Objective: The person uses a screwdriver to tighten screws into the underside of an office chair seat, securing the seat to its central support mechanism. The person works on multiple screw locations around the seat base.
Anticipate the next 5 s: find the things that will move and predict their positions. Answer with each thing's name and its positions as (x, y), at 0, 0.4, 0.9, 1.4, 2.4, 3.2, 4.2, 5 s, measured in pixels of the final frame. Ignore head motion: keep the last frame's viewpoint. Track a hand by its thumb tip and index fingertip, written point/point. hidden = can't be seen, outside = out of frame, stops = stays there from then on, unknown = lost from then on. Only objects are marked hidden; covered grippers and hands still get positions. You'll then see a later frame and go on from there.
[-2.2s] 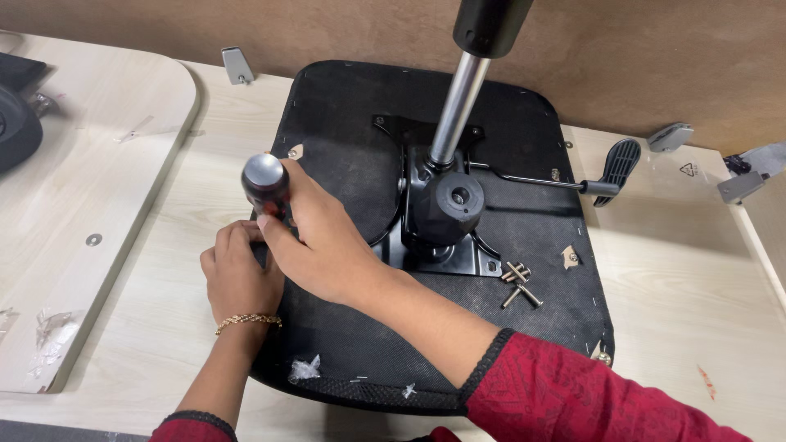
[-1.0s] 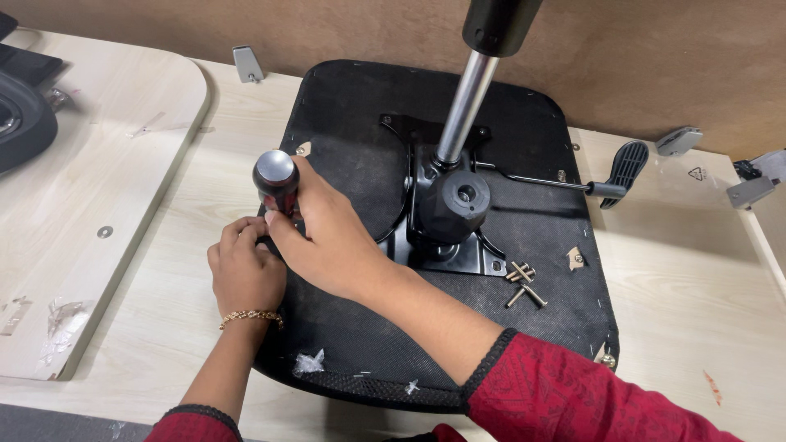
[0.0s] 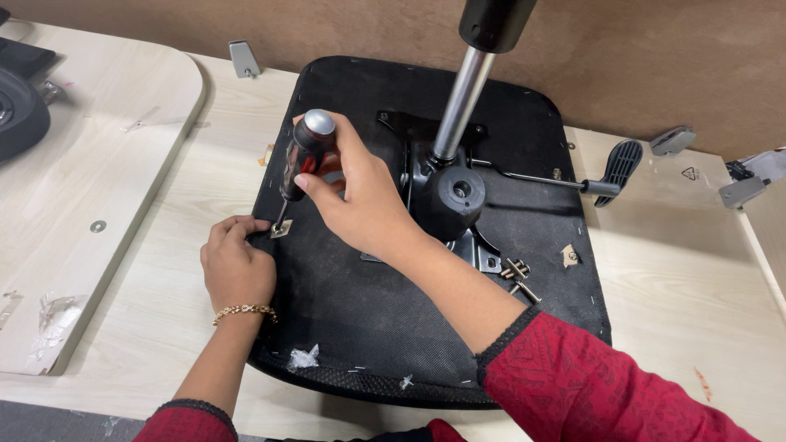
red and black screwdriver: (302, 162) (307, 168) (287, 190) (252, 226) (383, 230) (388, 242) (395, 235) (395, 238)
left hand: (246, 249)/(267, 231) (246, 250)/(263, 225) (248, 247)/(268, 229) (280, 242)/(264, 222) (286, 230)/(267, 225) (273, 228)/(277, 225) (275, 231)/(285, 223) (277, 231)/(285, 217)
right hand: (297, 179)/(302, 124) (290, 182)/(310, 134) (276, 215)/(266, 157) (244, 252)/(217, 193) (392, 227)/(415, 211) (391, 242)/(418, 226) stops

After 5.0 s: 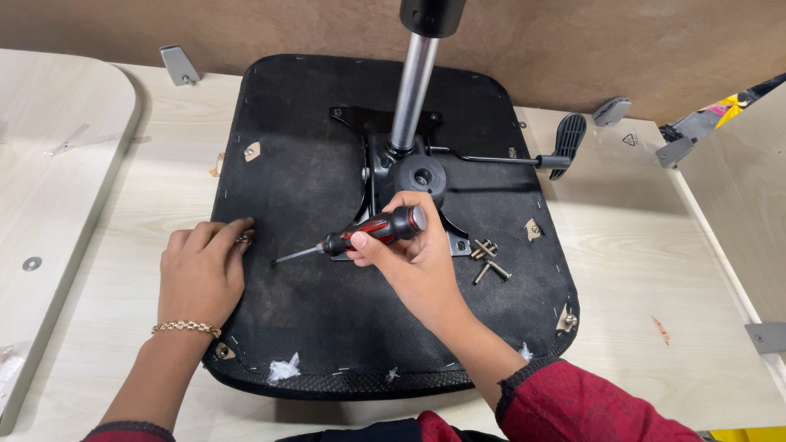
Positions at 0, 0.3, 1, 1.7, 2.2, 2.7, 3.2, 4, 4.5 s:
red and black screwdriver: (362, 233) (364, 236) (403, 235) (530, 235) (559, 232) (515, 220) (390, 162) (273, 84) (270, 79)
metal screw: (243, 238) (243, 238) (293, 271) (433, 265) (527, 261) (512, 263) hidden hidden hidden
left hand: (242, 242)/(249, 227) (246, 241)/(237, 240) (306, 271)/(288, 268) (485, 285)/(484, 274) (475, 282)/(480, 260) (364, 254)/(370, 246) (271, 202)/(272, 194) (270, 177)/(247, 151) (269, 177)/(247, 152)
right hand: (363, 234)/(385, 213) (364, 237)/(386, 218) (413, 231)/(432, 208) (553, 230)/(571, 213) (587, 225)/(600, 209) (540, 214)/(556, 198) (382, 164)/(400, 135) (256, 88)/(272, 65) (260, 95)/(271, 63)

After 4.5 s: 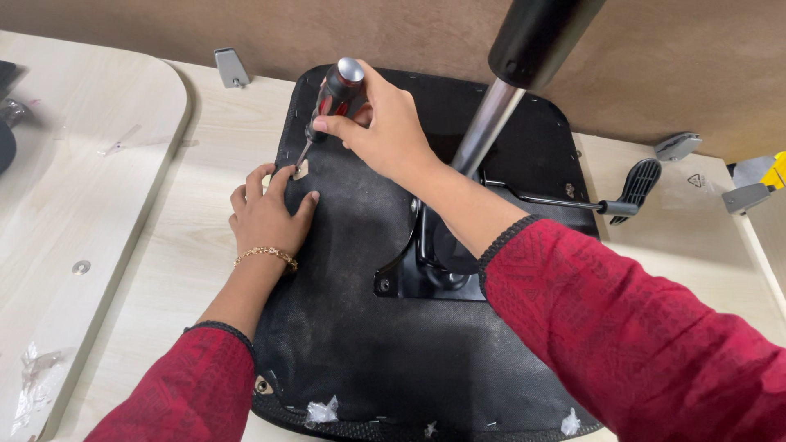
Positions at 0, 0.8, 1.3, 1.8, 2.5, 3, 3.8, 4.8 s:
red and black screwdriver: (330, 107) (304, 89) (291, 98) (301, 106) (297, 101) (300, 102) (289, 89) (299, 98)
right hand: (319, 125)/(333, 89) (290, 108)/(290, 69) (286, 126)/(287, 83) (279, 135)/(289, 108) (283, 130)/(289, 89) (274, 130)/(286, 107) (290, 120)/(289, 77) (276, 124)/(288, 71)

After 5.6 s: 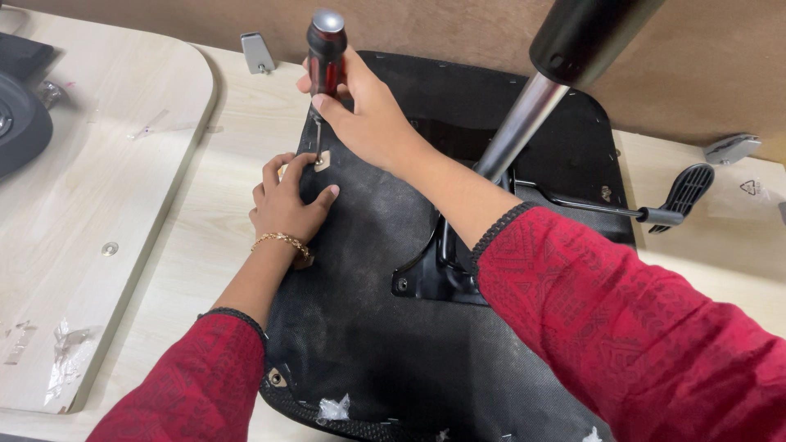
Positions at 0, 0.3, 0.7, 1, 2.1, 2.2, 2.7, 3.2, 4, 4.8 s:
right hand: (314, 98)/(308, 58) (304, 115)/(310, 73) (304, 109)/(309, 70) (303, 109)/(316, 52) (303, 114)/(314, 59) (308, 109)/(316, 52) (302, 113)/(315, 60) (299, 109)/(309, 79) (304, 103)/(304, 60) (299, 117)/(312, 74)

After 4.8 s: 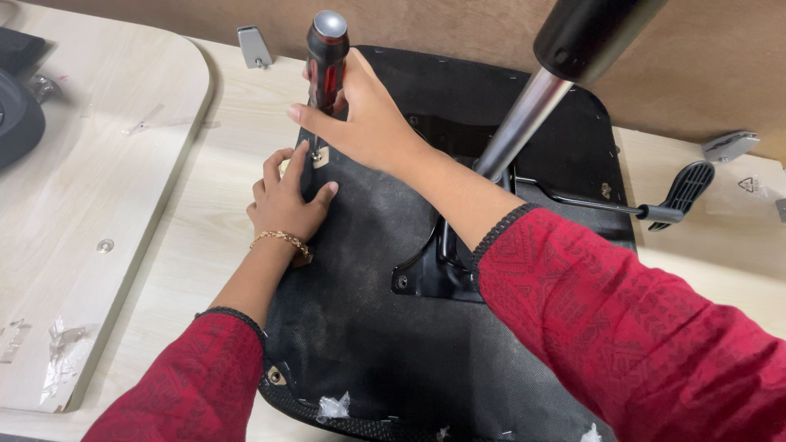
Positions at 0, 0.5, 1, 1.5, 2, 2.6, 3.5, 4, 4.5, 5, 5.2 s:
red and black screwdriver: (324, 77) (326, 70) (317, 71) (324, 77) (319, 74) (318, 77) (317, 65) (313, 67) (320, 62) (321, 64) (312, 58)
left hand: (337, 189)/(307, 147) (334, 190)/(310, 161) (335, 190)/(310, 156) (336, 189)/(312, 153) (335, 188)/(309, 150) (334, 189)/(308, 157) (335, 189)/(306, 146) (334, 191)/(310, 158) (335, 189)/(311, 164) (334, 190)/(303, 159) (319, 167)/(281, 126)
right hand: (297, 112)/(310, 68) (310, 97)/(312, 54) (308, 104)/(321, 45) (302, 107)/(316, 57) (300, 101)/(310, 77) (294, 102)/(305, 79) (308, 88)/(316, 33) (301, 94)/(311, 28) (302, 90)/(316, 17) (297, 92)/(305, 36) (305, 86)/(315, 28)

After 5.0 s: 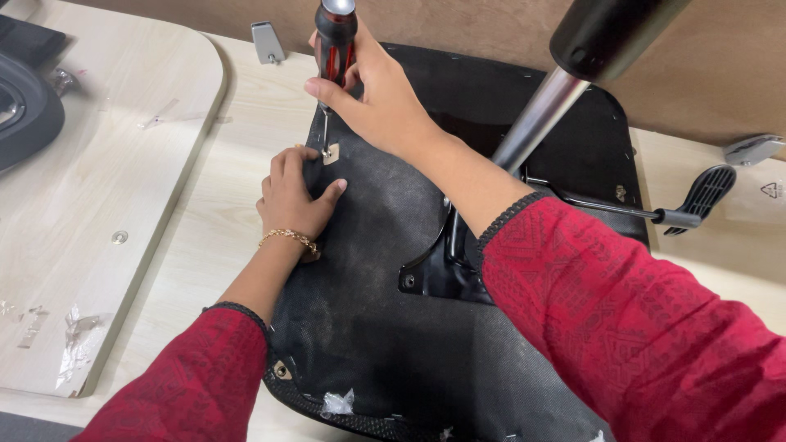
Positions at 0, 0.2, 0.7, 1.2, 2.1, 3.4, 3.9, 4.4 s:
red and black screwdriver: (333, 61) (325, 56) (327, 66) (323, 61) (312, 61) (337, 59) (339, 63) (345, 66)
left hand: (344, 189)/(313, 157) (329, 165)/(293, 123) (332, 122)/(316, 89) (328, 106)/(318, 78) (318, 109)/(318, 70) (335, 106)/(337, 88) (333, 122)/(332, 101) (333, 122)/(330, 106)
right hand: (309, 89)/(318, 33) (316, 83)/(328, 25) (303, 88)/(321, 26) (306, 87)/(314, 35) (312, 85)/(317, 39) (320, 88)/(330, 44) (319, 97)/(330, 68) (316, 98)/(334, 60)

